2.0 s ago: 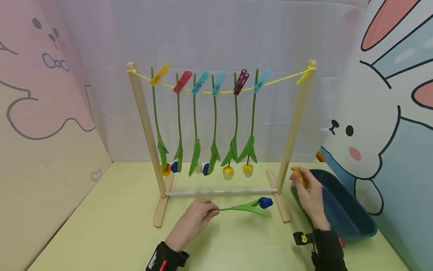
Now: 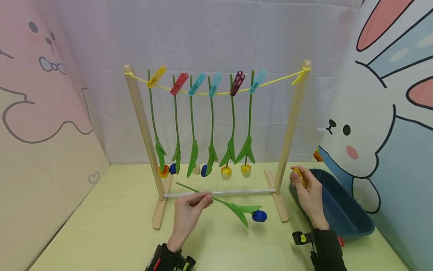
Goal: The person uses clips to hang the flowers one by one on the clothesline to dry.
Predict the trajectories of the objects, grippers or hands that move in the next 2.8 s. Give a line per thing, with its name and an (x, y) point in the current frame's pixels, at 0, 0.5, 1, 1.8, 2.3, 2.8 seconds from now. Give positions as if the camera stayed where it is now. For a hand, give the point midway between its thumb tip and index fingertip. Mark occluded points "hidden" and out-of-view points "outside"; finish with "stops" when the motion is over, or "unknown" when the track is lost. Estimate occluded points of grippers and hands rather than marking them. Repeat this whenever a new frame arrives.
blue artificial tulip: (229, 205) (225, 206) (221, 209) (234, 191) (261, 149) (271, 128)
yellow clothespin: (299, 176) (299, 176) (296, 173) (303, 144) (299, 95) (292, 68)
left hand: (211, 197) (210, 194) (208, 194) (232, 175) (260, 134) (272, 108)
right hand: (291, 171) (291, 171) (290, 171) (299, 144) (299, 89) (296, 58)

